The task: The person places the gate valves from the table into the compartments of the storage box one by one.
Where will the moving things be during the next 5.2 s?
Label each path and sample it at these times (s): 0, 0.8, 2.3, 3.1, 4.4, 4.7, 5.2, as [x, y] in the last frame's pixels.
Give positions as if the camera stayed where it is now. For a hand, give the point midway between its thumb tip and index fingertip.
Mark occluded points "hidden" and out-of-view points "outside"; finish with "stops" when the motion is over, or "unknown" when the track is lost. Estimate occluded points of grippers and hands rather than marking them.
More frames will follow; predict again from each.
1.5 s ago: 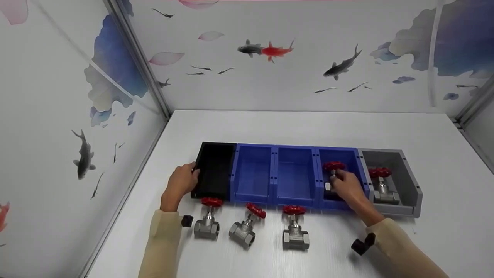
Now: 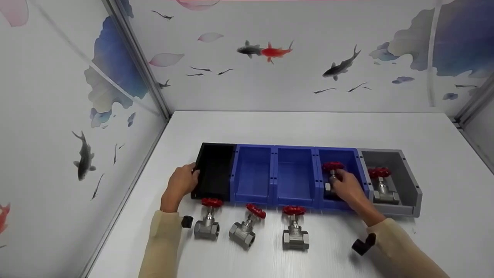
right hand: [337, 173] [338, 175] [337, 183] [325, 198] [308, 218] [305, 219] [302, 221]

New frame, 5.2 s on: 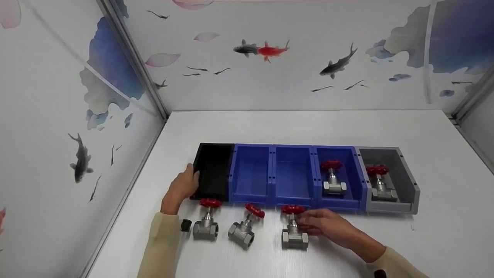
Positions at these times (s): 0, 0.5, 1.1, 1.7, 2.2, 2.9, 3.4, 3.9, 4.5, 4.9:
steel gate valve with red handwheel: [293, 227] [293, 227] [293, 227] [295, 228] [301, 228] [302, 224] [302, 217] [304, 207] [304, 196] [304, 190]
right hand: [301, 219] [297, 222] [294, 224] [295, 224] [298, 222] [301, 220] [299, 214] [303, 204] [303, 194] [303, 188]

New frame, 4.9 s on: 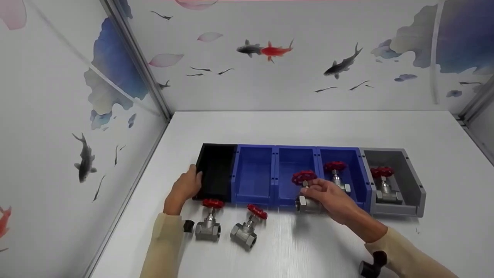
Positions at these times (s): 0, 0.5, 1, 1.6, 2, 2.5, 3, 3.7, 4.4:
steel gate valve with red handwheel: [307, 192] [306, 186] [304, 183] [301, 180] [299, 179] [295, 179] stops
right hand: [306, 189] [304, 184] [303, 178] [301, 175] [299, 175] [297, 175] stops

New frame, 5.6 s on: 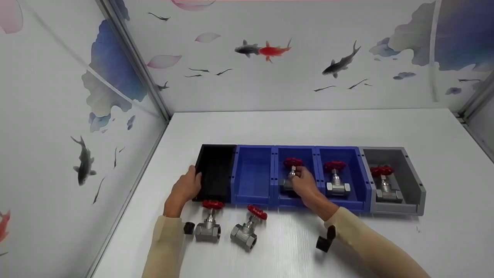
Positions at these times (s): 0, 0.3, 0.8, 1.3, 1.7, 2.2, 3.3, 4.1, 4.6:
right hand: [295, 172] [296, 172] [297, 171] [297, 171] [297, 170] [297, 171] [295, 172] [301, 185] [334, 171]

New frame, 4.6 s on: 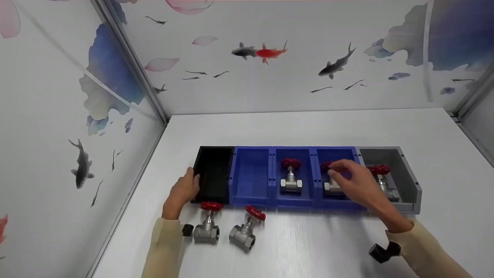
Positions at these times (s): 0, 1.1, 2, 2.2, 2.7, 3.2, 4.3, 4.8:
left hand: [203, 177] [202, 176] [202, 177] [203, 177] [202, 176] [202, 176] [203, 175] [219, 183]
right hand: [331, 170] [400, 159] [408, 170] stops

